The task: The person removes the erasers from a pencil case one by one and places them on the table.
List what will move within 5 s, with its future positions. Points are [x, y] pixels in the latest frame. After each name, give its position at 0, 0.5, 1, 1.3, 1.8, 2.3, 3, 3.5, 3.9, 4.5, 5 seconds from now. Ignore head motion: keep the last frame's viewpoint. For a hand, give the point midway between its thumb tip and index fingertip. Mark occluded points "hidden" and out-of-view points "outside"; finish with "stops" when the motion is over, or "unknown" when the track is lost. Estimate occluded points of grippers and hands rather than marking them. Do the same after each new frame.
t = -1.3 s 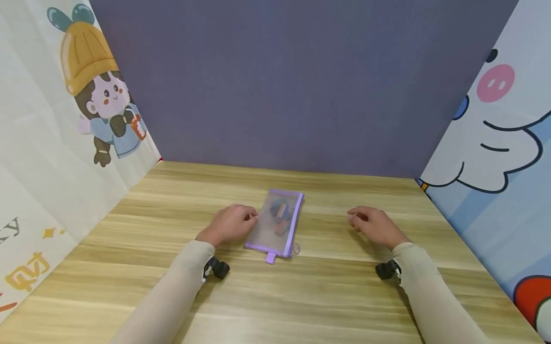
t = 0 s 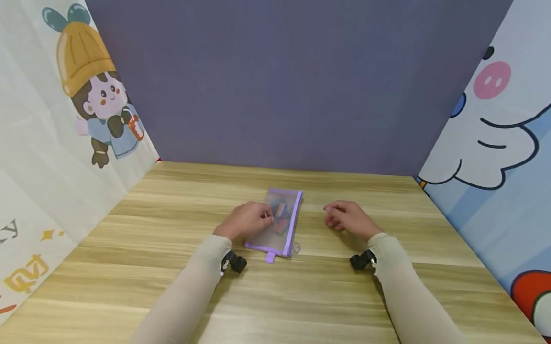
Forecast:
left hand: [274, 222] [280, 228] [284, 233] [284, 235] [285, 244] [282, 244] [286, 247] [289, 250] stops
right hand: [329, 211] [322, 217] [320, 223] [316, 224] [309, 230] [302, 237] [298, 251] stops

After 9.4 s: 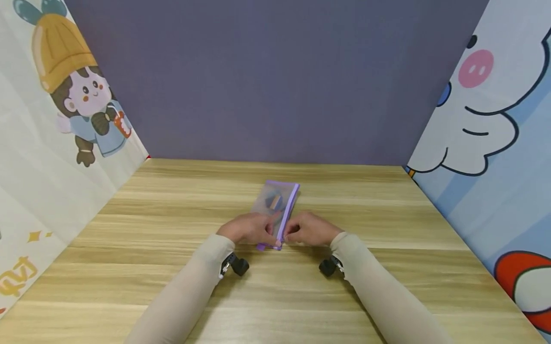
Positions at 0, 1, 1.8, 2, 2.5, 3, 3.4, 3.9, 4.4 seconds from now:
left hand: [283, 234] [277, 246] stops

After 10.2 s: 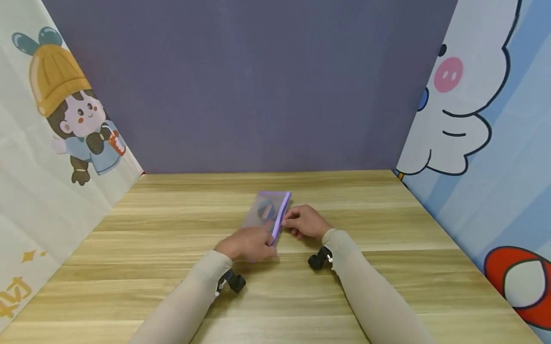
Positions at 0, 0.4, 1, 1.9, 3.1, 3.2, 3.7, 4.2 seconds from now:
right hand: [284, 225] [285, 225] [286, 223] [288, 223] [288, 218] [288, 217] [289, 214] [290, 212]

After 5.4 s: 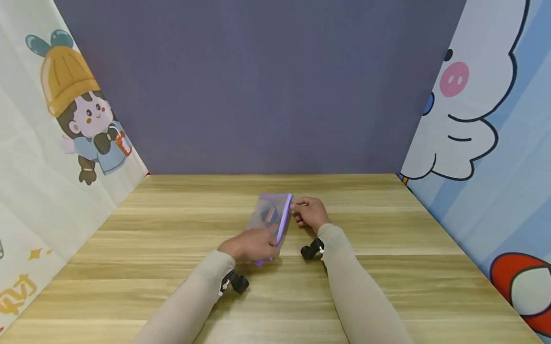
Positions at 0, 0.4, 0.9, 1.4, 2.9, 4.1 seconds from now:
left hand: [276, 258] [275, 258] [275, 258] [275, 259] [276, 254] [275, 237]

